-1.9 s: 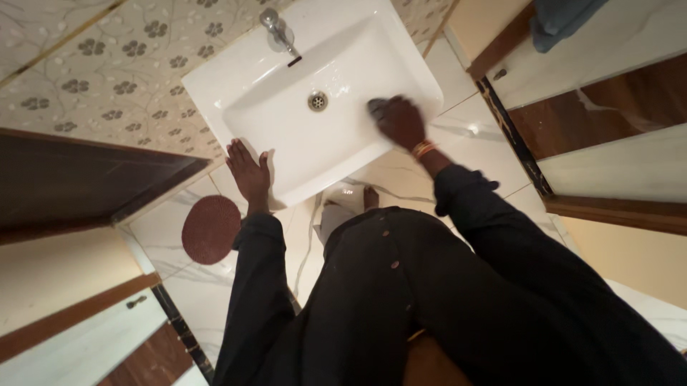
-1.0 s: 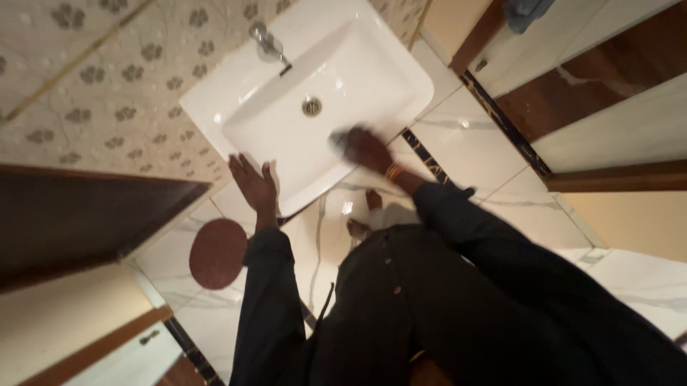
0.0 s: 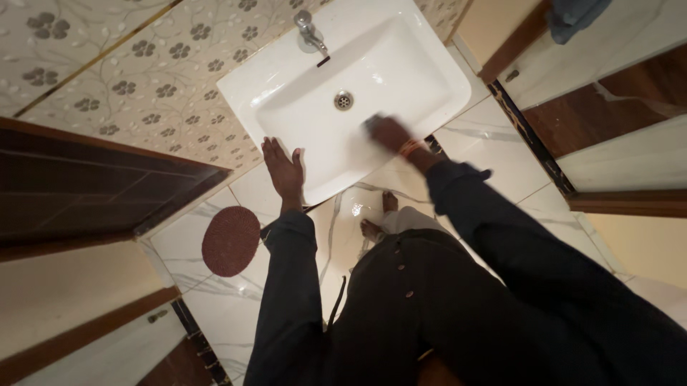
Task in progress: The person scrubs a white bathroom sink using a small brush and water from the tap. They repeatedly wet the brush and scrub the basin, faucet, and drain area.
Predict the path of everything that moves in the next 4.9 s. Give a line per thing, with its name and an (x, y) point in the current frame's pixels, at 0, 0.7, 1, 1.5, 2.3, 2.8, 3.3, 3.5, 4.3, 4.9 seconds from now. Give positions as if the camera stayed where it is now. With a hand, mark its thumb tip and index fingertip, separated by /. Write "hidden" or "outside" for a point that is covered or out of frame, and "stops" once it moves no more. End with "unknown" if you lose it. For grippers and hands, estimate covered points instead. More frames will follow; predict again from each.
gray oval scrub brush: (376, 129) (319, 156) (403, 87) (324, 114) (347, 87) (343, 86) (351, 100) (343, 86) stops
right hand: (369, 135)/(371, 129) (327, 161)/(317, 155) (400, 104)/(394, 89) (335, 131)/(318, 114) (362, 100)/(350, 94) (352, 99)/(338, 94) (363, 111)/(348, 107) (355, 98)/(341, 97) (355, 98)/(344, 93) (355, 105)/(348, 97)

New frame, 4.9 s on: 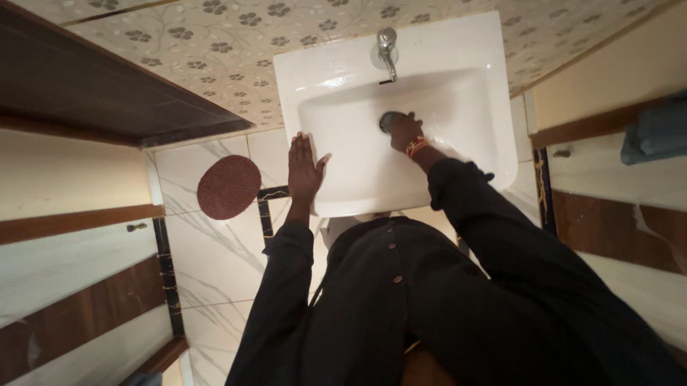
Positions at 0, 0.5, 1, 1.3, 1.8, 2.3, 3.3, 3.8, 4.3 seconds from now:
gray oval scrub brush: (394, 123) (394, 130) (394, 123) (394, 124) (396, 149) (403, 116) (395, 131) (386, 131) (386, 131)
left hand: (327, 155)/(304, 135) (328, 156)/(304, 135) (329, 158)/(306, 137) (329, 158)/(305, 137) (330, 156)/(306, 135) (330, 156)/(306, 135) (330, 155)/(307, 135) (329, 156)/(306, 136) (339, 152)/(325, 130)
right hand: (398, 138)/(394, 126) (399, 144)/(388, 129) (399, 135)/(394, 127) (400, 133)/(396, 126) (398, 162)/(390, 149) (407, 129)/(394, 119) (392, 146)/(394, 128) (384, 46)/(401, 28) (393, 50)/(396, 47)

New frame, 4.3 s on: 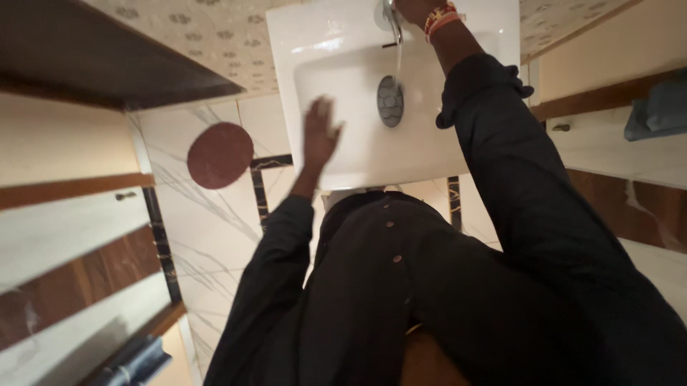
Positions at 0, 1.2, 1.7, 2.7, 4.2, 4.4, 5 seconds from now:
gray oval scrub brush: (390, 101) (390, 114) (399, 116) (406, 105) (402, 98) (401, 97) (393, 85)
left hand: (342, 124)/(328, 99) (372, 123)/(370, 115) (374, 131)/(367, 102) (386, 127)/(385, 92) (385, 91)/(393, 93) (386, 89)/(393, 92) (382, 96)/(384, 98)
right hand: (402, 12)/(405, 9) (408, 118)/(391, 111) (423, 120)/(398, 114) (418, 92)/(409, 93) (412, 86)/(402, 87) (413, 89)/(402, 90) (421, 78)/(414, 77)

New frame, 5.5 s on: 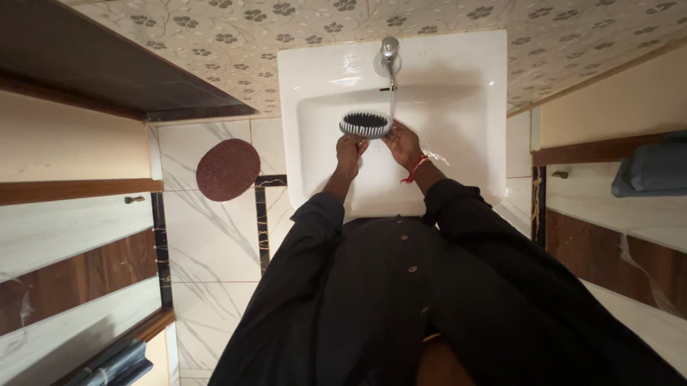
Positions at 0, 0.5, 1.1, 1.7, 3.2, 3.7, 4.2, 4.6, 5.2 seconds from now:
gray oval scrub brush: (365, 124) (394, 127) (409, 131) (377, 152) (344, 144) (425, 116) (346, 121) (415, 108) (374, 126)
chrome faucet knob: (390, 45) (390, 45) (390, 45) (381, 42) (375, 41) stops
left hand: (359, 132)/(361, 134) (386, 133)/(386, 134) (400, 137)/(399, 136) (366, 146)/(369, 150) (325, 170)/(324, 143) (328, 181)/(320, 151) (326, 175)/(306, 146) stops
right hand: (393, 125)/(385, 116) (420, 131)/(414, 122) (434, 136)/(432, 130) (382, 56)/(377, 44) (345, 161)/(344, 140) (417, 132)/(423, 105) (348, 132)/(337, 113) (409, 124)/(409, 99) (372, 135)/(369, 111)

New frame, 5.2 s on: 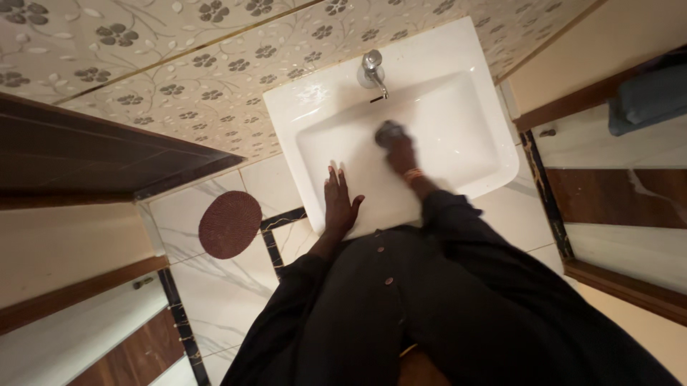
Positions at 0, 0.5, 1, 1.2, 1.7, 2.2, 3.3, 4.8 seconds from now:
gray oval scrub brush: (391, 137) (371, 155) (429, 71) (397, 67) (414, 53) (423, 45) (410, 45) (415, 54)
left hand: (364, 197)/(339, 171) (361, 193)/(341, 166) (320, 166)/(299, 144) stops
right hand: (391, 147)/(383, 125) (374, 164)/(365, 150) (420, 89)/(432, 65) (392, 87)/(397, 58) (402, 68)/(416, 41) (412, 63)/(420, 36) (405, 65)/(409, 36) (403, 78)/(407, 52)

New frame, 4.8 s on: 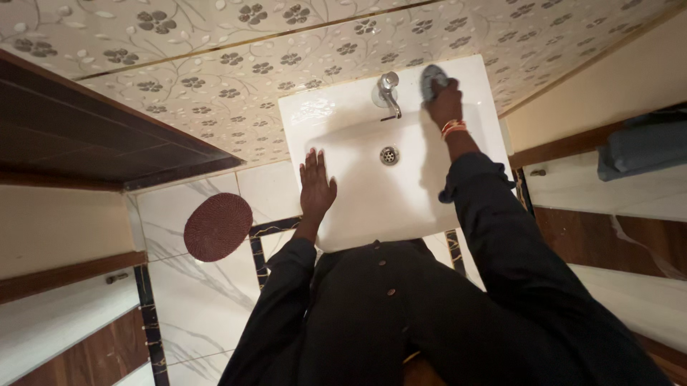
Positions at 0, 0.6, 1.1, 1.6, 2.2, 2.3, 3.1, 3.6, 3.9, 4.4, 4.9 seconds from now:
gray oval scrub brush: (435, 85) (437, 82) (418, 95) (430, 85) (425, 85) (428, 85) (431, 84) (433, 88) (434, 84) (425, 102) (348, 133)
right hand: (421, 105)/(428, 82) (422, 97)/(434, 80) (420, 98)/(435, 71) (416, 100)/(421, 75) (418, 107)/(420, 84) (420, 104)/(424, 81) (421, 103)/(428, 80) (417, 103)/(426, 80) (418, 104)/(425, 78) (410, 120)/(419, 95) (354, 152)/(345, 129)

